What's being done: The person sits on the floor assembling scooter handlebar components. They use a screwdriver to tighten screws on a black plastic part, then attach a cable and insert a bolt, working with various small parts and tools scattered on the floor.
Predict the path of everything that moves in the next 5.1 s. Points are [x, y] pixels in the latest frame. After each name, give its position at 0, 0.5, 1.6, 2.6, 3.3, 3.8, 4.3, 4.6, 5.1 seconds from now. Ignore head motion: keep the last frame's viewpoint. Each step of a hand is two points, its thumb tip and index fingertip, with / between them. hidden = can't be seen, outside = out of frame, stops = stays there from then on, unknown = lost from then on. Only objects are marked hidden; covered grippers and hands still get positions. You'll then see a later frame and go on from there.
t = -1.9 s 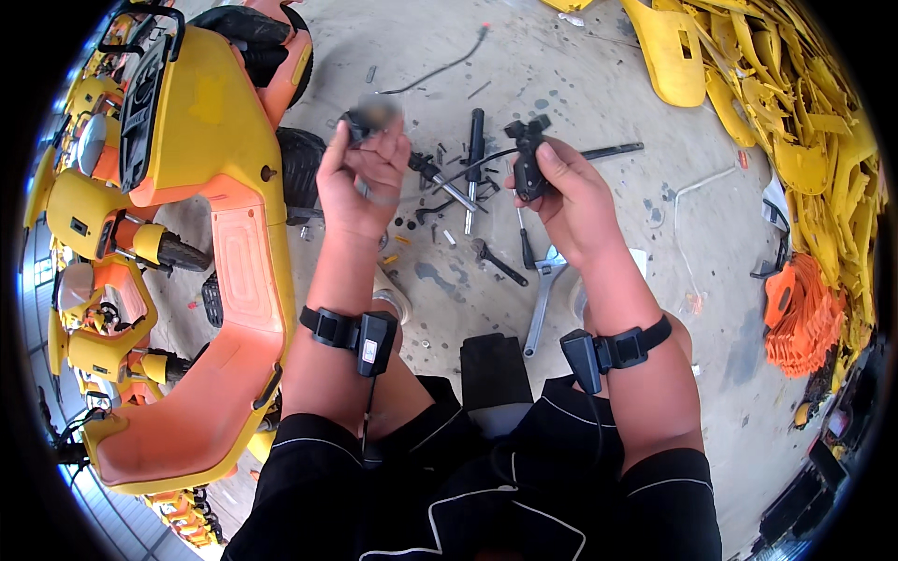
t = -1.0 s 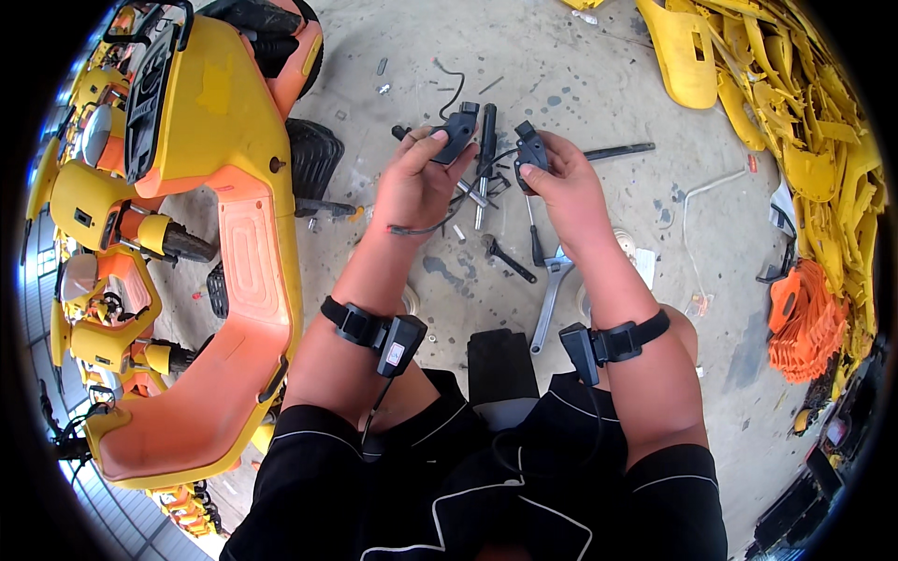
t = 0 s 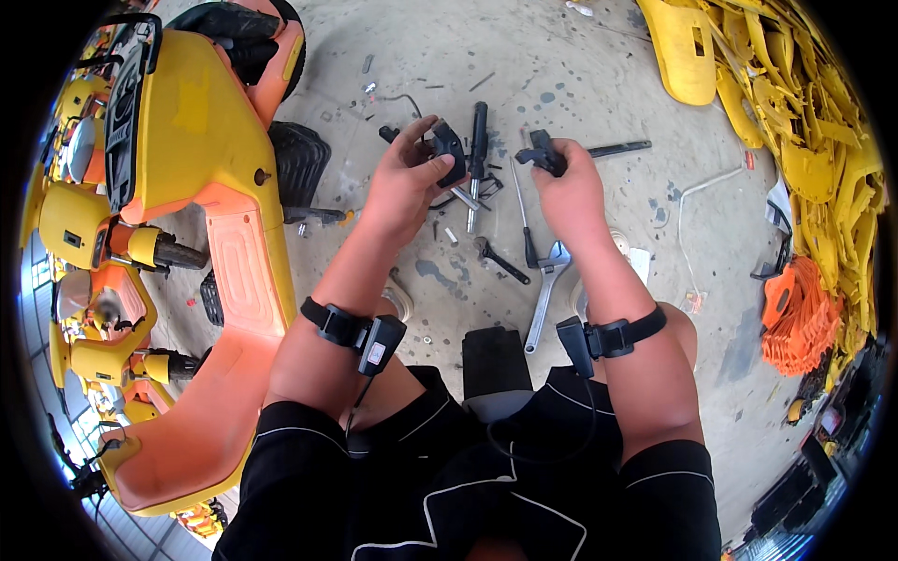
black brake lever housing with cable: [446, 151] [448, 157] [470, 163] [468, 202] [491, 198] [485, 195] [453, 191] [462, 191] [465, 183]
black brake lever housing with cable: [544, 154] [548, 142] [529, 143] [499, 193] [515, 191] [515, 186] [485, 156] [492, 155] [499, 151]
left hand: [452, 156]/[439, 121] [452, 167]/[428, 117] [474, 170]/[465, 126] [491, 216]/[484, 166] [529, 220]/[484, 144] [500, 181]/[453, 134] [437, 149]/[426, 147] [438, 145]/[445, 145] [454, 142]/[440, 135]
right hand: [539, 167]/[554, 146] [540, 144]/[561, 128] [524, 140]/[535, 136] [516, 183]/[512, 186] [542, 188]/[534, 181] [544, 183]/[540, 164] [528, 188]/[522, 178] [518, 184]/[513, 167] [513, 174]/[511, 162]

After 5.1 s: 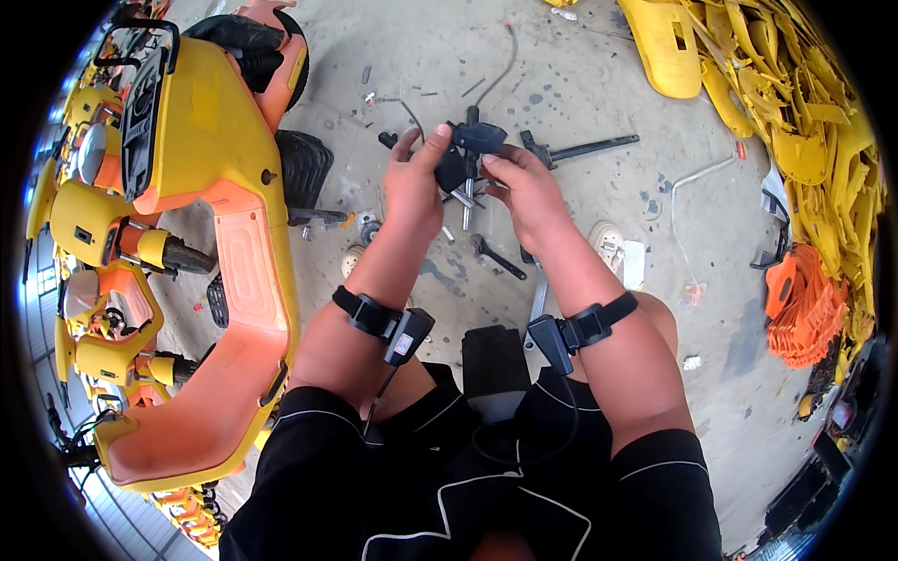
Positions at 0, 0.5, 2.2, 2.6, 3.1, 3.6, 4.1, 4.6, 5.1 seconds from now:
black brake lever housing with cable: [450, 168] [458, 141] [445, 171] [374, 229] [318, 368] hidden hidden hidden hidden
black brake lever housing with cable: [480, 137] [492, 160] [462, 154] [371, 189] [303, 334] [317, 306] [305, 338] [312, 330] [320, 322]
left hand: [438, 129]/[428, 127] [470, 171]/[431, 108] [453, 147]/[456, 138] [358, 204]/[362, 190] [282, 335]/[289, 327] [300, 311]/[304, 303] [286, 350]/[275, 333] [277, 334]/[281, 321] [279, 341]/[287, 326]
right hand: [492, 155]/[492, 148] [515, 131]/[501, 131] [482, 156]/[486, 151] [531, 148]/[532, 119] unknown

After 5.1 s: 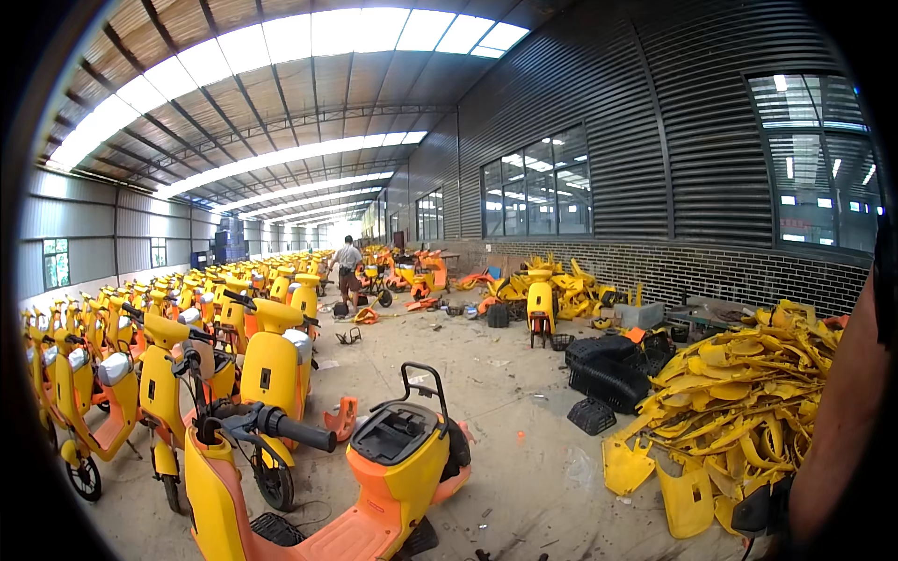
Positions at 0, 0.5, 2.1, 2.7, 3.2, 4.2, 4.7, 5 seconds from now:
black brake lever housing with cable: hidden hidden [467, 531] [462, 531] [466, 538] hidden hidden [473, 553]
black brake lever housing with cable: outside outside [475, 522] [467, 524] [467, 535] [445, 546] [450, 547] [464, 546]
left hand: outside outside [472, 518]/[469, 518] [463, 519]/[459, 520] [464, 530]/[458, 533] [447, 539]/[434, 542] [448, 541]/[447, 546] [462, 541]/[460, 546]
right hand: [661, 453]/[676, 335] [645, 520]/[657, 417] outside outside outside outside stops

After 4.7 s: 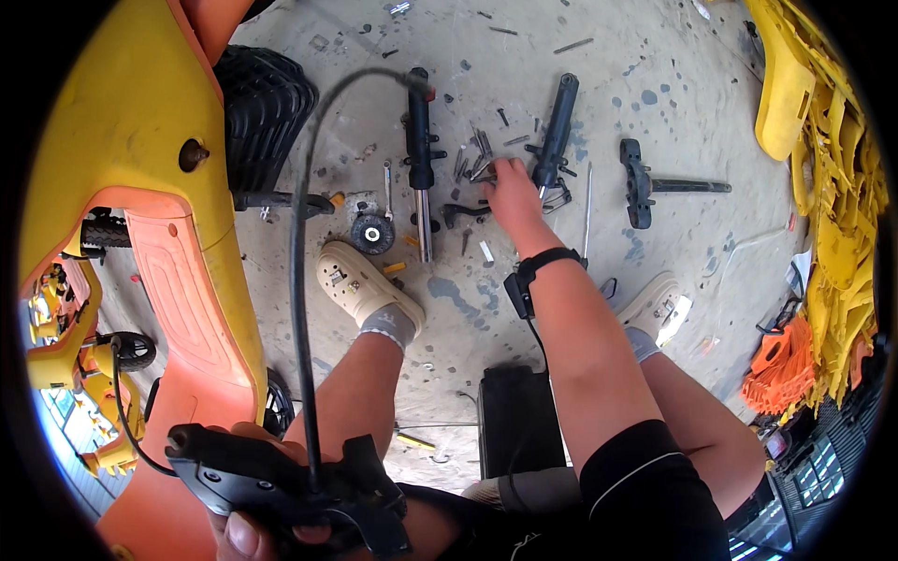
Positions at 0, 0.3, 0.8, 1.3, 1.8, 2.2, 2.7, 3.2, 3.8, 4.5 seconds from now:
black brake lever housing with cable: hidden [395, 508] hidden hidden hidden [676, 419] [664, 422] [541, 453] [448, 456] [436, 486]
black brake lever housing with cable: [274, 484] [323, 455] [719, 413] [727, 405] [732, 388] [725, 380] [717, 380] [637, 309] [360, 366] [413, 415]
small metal screwdriver bit: [485, 180] [489, 181] hidden hidden hidden hidden hidden [764, 454] [516, 315] [482, 285]
left hand: [251, 536]/[261, 464] [292, 496]/[304, 402] [709, 438]/[691, 376] [718, 420]/[715, 372] [725, 405]/[717, 362] [713, 408]/[713, 365] [705, 410]/[704, 365] [633, 433]/[491, 181] [192, 430]/[242, 363] [402, 461]/[371, 407]
right hand: [488, 186]/[495, 171] [497, 186]/[502, 178] [741, 442]/[749, 417] [757, 435]/[768, 414] [763, 430]/[772, 405] [749, 425]/[766, 402] [744, 421]/[765, 408] [704, 306]/[705, 283] [514, 297]/[515, 295] [485, 279]/[494, 275]

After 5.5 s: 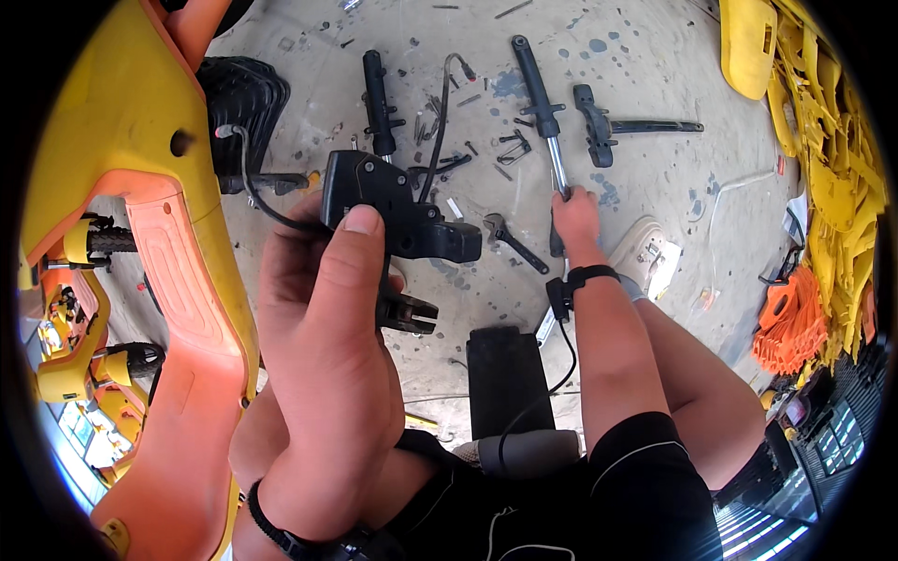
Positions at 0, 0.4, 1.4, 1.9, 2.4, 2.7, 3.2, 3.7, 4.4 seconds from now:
black brake lever housing with cable: [400, 310] [319, 303] [351, 305] [309, 289] [270, 274] [249, 266] [252, 317] [225, 318] [230, 314]
black brake lever housing with cable: [390, 210] [285, 209] [336, 203] [476, 167] [428, 176] [189, 179] [213, 243] [175, 241] [194, 227]
small metal screwdriver bit: [502, 171] [502, 171] [483, 165] [555, 156] [481, 219] [469, 229] [460, 237] [445, 237] [445, 237]
left hand: [358, 213]/[340, 198] [241, 230]/[252, 215] [310, 213]/[301, 203] [469, 180]/[428, 163] [411, 177]/[386, 160] [150, 209]/[173, 187] [170, 272]/[190, 257] [139, 274]/[160, 247] [147, 254]/[179, 250]
right hand: [558, 193]/[572, 193] [480, 202]/[489, 198] [492, 171]/[514, 143] [564, 185]/[603, 154] [591, 180]/[599, 153] [474, 233]/[480, 225] [460, 242]/[464, 231] [491, 240]/[501, 244] [436, 162]/[443, 148]

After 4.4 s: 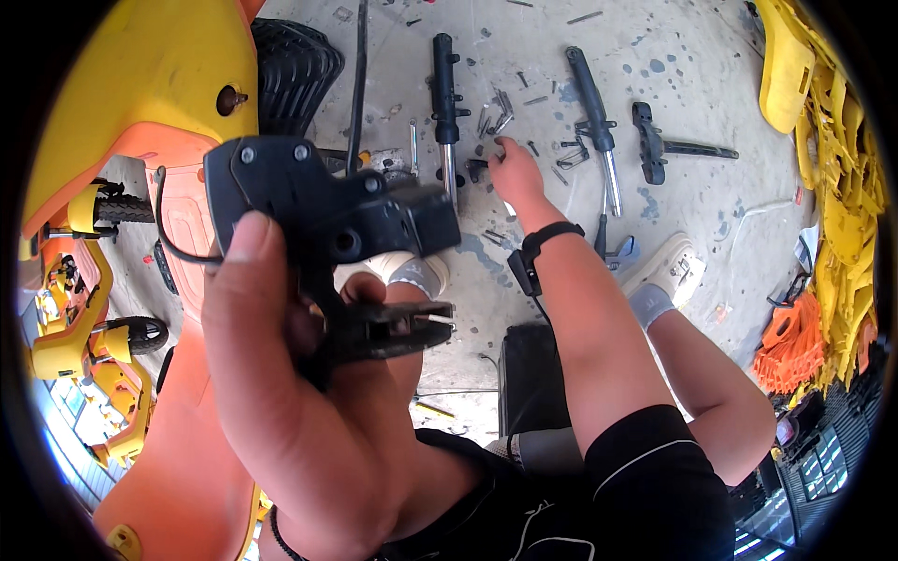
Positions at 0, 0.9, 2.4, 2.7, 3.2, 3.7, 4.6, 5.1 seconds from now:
black brake lever housing with cable: [376, 328] [412, 158] [442, 77] [426, 110] hidden hidden hidden hidden
black brake lever housing with cable: [316, 203] [356, 69] [416, 13] [399, 51] [433, 224] [458, 265] hidden hidden
left hand: [233, 236]/[281, 232] [215, 107]/[319, 68] outside/[370, 7] [375, 44]/[362, 49] [429, 221]/[415, 223] [466, 261]/[439, 259] unknown
right hand: [494, 157]/[500, 143] [491, 151]/[504, 129] [600, 159]/[603, 160] [568, 246]/[568, 235] [574, 330]/[575, 314] [725, 314]/[692, 314] unknown

